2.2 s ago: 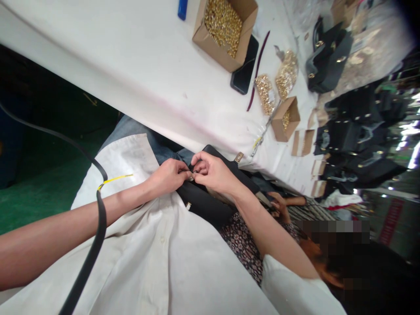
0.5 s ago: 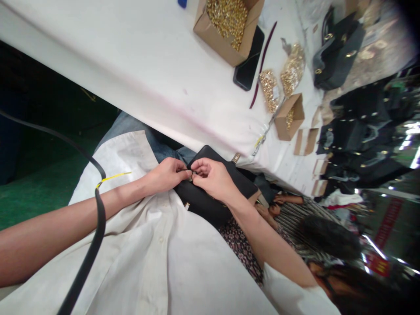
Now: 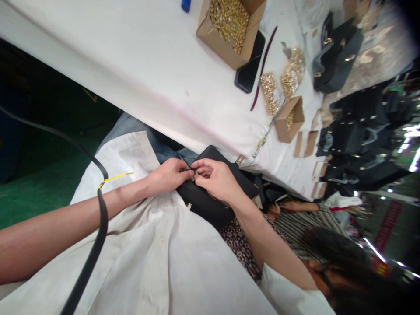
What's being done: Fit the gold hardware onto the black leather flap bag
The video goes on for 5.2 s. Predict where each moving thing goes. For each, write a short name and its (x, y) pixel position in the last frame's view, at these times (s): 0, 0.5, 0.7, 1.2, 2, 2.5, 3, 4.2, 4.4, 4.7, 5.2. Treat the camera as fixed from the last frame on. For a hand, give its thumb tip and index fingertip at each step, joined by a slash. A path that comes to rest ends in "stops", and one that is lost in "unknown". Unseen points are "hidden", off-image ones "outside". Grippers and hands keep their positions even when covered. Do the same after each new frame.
left hand: (193, 173)/(183, 180) (191, 176)/(183, 182) (192, 175)/(182, 181) (193, 174)/(185, 181) (192, 176)/(185, 182) (192, 176)/(183, 182) (189, 177)/(184, 184) stops

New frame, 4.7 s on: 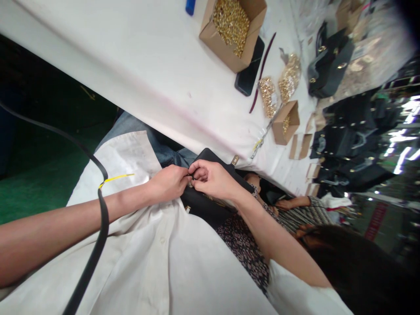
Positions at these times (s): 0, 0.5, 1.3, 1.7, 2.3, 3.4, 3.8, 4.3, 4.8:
left hand: (191, 177)/(187, 186) (192, 178)/(185, 187) (190, 174)/(195, 168) (190, 176)/(196, 175) (191, 177)/(204, 171) (185, 177)/(185, 183) (186, 178)/(183, 183) (184, 178)/(182, 183) (192, 178)/(186, 185)
right hand: (194, 184)/(190, 176) (194, 185)/(189, 172) (192, 184)/(192, 174) (192, 185)/(198, 169) (194, 184)/(201, 171) (196, 183)/(196, 182) (194, 181)/(194, 181) stops

